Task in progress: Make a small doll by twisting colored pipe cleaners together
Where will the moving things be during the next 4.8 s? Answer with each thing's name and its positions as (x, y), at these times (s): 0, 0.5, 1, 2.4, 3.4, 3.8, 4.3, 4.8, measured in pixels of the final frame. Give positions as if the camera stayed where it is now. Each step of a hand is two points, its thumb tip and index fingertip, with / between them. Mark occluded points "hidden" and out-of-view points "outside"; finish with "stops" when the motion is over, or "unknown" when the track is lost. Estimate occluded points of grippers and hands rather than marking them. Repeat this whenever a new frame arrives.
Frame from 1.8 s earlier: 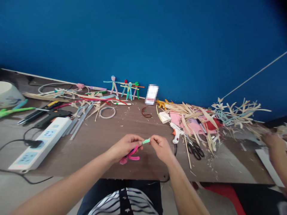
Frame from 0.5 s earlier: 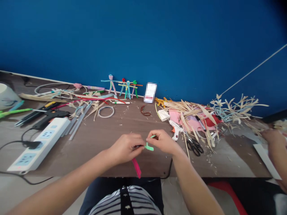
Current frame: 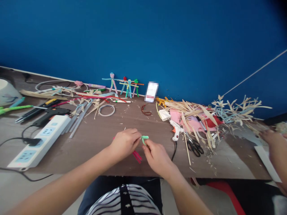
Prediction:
left hand: (139, 138)/(139, 141) (142, 139)/(146, 141) (141, 141)/(139, 145) (142, 138)/(142, 141) (145, 134)/(144, 137) (144, 136)/(145, 137) (142, 141)/(144, 142) (136, 148)/(143, 146)
right hand: (145, 147)/(144, 151) (147, 137)/(146, 145) (149, 143)/(150, 149) (151, 137)/(147, 133) (145, 139)/(143, 141) (148, 141)/(144, 142) (148, 143)/(146, 139) (145, 143)/(147, 145)

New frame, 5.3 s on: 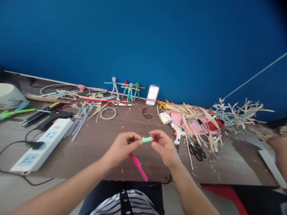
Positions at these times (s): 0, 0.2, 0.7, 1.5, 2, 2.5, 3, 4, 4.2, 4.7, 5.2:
pink, blue and green pipe cleaner doll: (135, 147) (135, 154) (137, 149) (136, 150) (138, 152) (136, 147) (123, 132) (73, 99) (107, 132) (129, 148) (137, 148)
long magenta pipe cleaner: hidden hidden hidden hidden hidden hidden hidden (117, 92) (149, 131) (157, 156) (147, 139)
left hand: (145, 142)/(143, 143) (147, 146)/(144, 148) (144, 145)/(145, 148) (146, 140)/(144, 142) (146, 141)/(145, 143) (142, 144)/(145, 144) (127, 126)/(128, 126) (84, 88)/(82, 90) (111, 119)/(112, 119) (136, 136)/(137, 134) (142, 138)/(141, 139)
right hand: (152, 142)/(150, 135) (149, 147)/(148, 143) (149, 147)/(148, 147) (149, 142)/(149, 138) (147, 141)/(147, 143) (145, 143)/(144, 146) (141, 143)/(139, 140) (145, 142)/(143, 144) (170, 132)/(167, 129) (147, 138)/(144, 137) (147, 141)/(142, 138)

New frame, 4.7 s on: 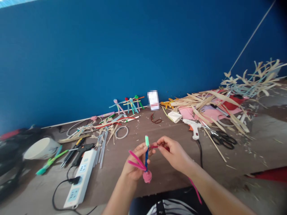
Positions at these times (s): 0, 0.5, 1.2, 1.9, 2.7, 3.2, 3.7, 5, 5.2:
pink, blue and green pipe cleaner doll: (146, 161) (153, 159) (154, 160) (155, 161) (153, 162) (154, 158) (154, 166) (152, 154) (152, 154)
long magenta pipe cleaner: (175, 161) (160, 146) (159, 149) (159, 150) (159, 152) (165, 157) (206, 155) (178, 164) (178, 164)
left hand: (149, 147)/(149, 145) (155, 147)/(154, 148) (155, 149)/(155, 148) (156, 150)/(156, 149) (156, 151)/(155, 150) (156, 152)/(157, 152) (157, 160)/(162, 161) (154, 148)/(154, 148) (155, 149)/(155, 148)
right hand: (159, 146)/(157, 146) (160, 148)/(155, 147) (161, 150)/(156, 151) (161, 150)/(156, 152) (160, 152)/(157, 154) (162, 155)/(160, 157) (163, 155)/(163, 158) (157, 150)/(155, 148) (158, 149)/(156, 149)

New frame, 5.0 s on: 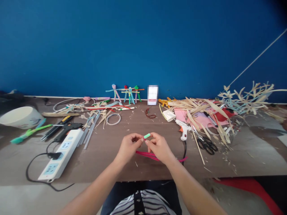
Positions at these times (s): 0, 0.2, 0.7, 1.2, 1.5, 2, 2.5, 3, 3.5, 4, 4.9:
pink, blue and green pipe cleaner doll: (141, 145) (141, 144) (143, 145) (145, 144) (145, 143) (144, 144) (148, 142) (145, 142) (146, 149) (143, 144) (142, 146)
long magenta pipe cleaner: (164, 158) (164, 157) (163, 158) (167, 160) (167, 161) (166, 157) (166, 159) (159, 160) (157, 143) (160, 152) (165, 151)
left hand: (144, 139)/(144, 139) (145, 140)/(145, 139) (145, 141)/(146, 142) (144, 142)/(148, 142) (145, 143)/(150, 140) (138, 136)/(143, 134) (149, 142)/(151, 136) (148, 140)/(151, 139) (148, 144)/(149, 146) (147, 140)/(148, 141) (146, 141)/(148, 143)
right hand: (146, 141)/(145, 140) (147, 141)/(146, 141) (147, 144)/(147, 145) (147, 142)/(147, 144) (148, 140)/(149, 143) (154, 138)/(154, 140) (153, 138)/(154, 142) (150, 144)/(148, 145) (155, 142)/(153, 144) (148, 142)/(147, 144) (148, 141)/(149, 144)

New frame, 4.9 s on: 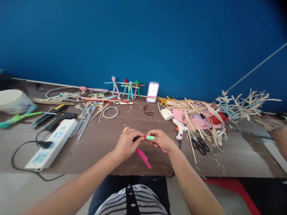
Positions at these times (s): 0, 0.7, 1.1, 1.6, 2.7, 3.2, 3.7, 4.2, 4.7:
pink, blue and green pipe cleaner doll: (139, 142) (141, 141) (142, 149) (139, 141) (138, 148) (137, 140) (137, 146) (139, 142) (137, 147)
long magenta pipe cleaner: (161, 148) (146, 139) (152, 141) (145, 140) (154, 146) (144, 141) (147, 143) (145, 139) (145, 144)
left hand: (143, 137)/(145, 139) (142, 136)/(145, 137) (143, 142)/(142, 146) (142, 138)/(144, 139) (141, 147)/(145, 148) (139, 139)/(141, 139) (143, 144)/(144, 145) (141, 140)/(144, 140) (141, 143)/(144, 144)
right hand: (145, 137)/(146, 140) (144, 139)/(143, 144) (151, 142)/(150, 144) (144, 143)/(143, 150) (146, 141)/(147, 143) (143, 146)/(142, 149) (147, 140)/(145, 143) (145, 139)/(145, 141) (146, 141)/(146, 146)

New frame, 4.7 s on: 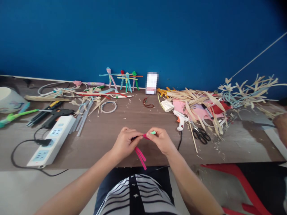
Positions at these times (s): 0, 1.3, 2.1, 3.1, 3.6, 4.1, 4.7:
pink, blue and green pipe cleaner doll: (138, 140) (137, 133) (134, 135) (134, 135) (139, 135) (143, 134) (144, 133)
long magenta pipe cleaner: (146, 137) (153, 154) (162, 151) (155, 152) (154, 155) (155, 146) (153, 131)
left hand: (142, 137)/(145, 137) (138, 131)/(140, 131) (138, 133)/(140, 133) (138, 133)/(140, 131) (140, 135)/(143, 131) unknown
right hand: (146, 134)/(147, 138) (142, 141)/(139, 136) (141, 137)/(143, 140) (141, 135)/(139, 135) (143, 132)/(145, 140) (150, 129)/(146, 128) (150, 131)/(145, 129)

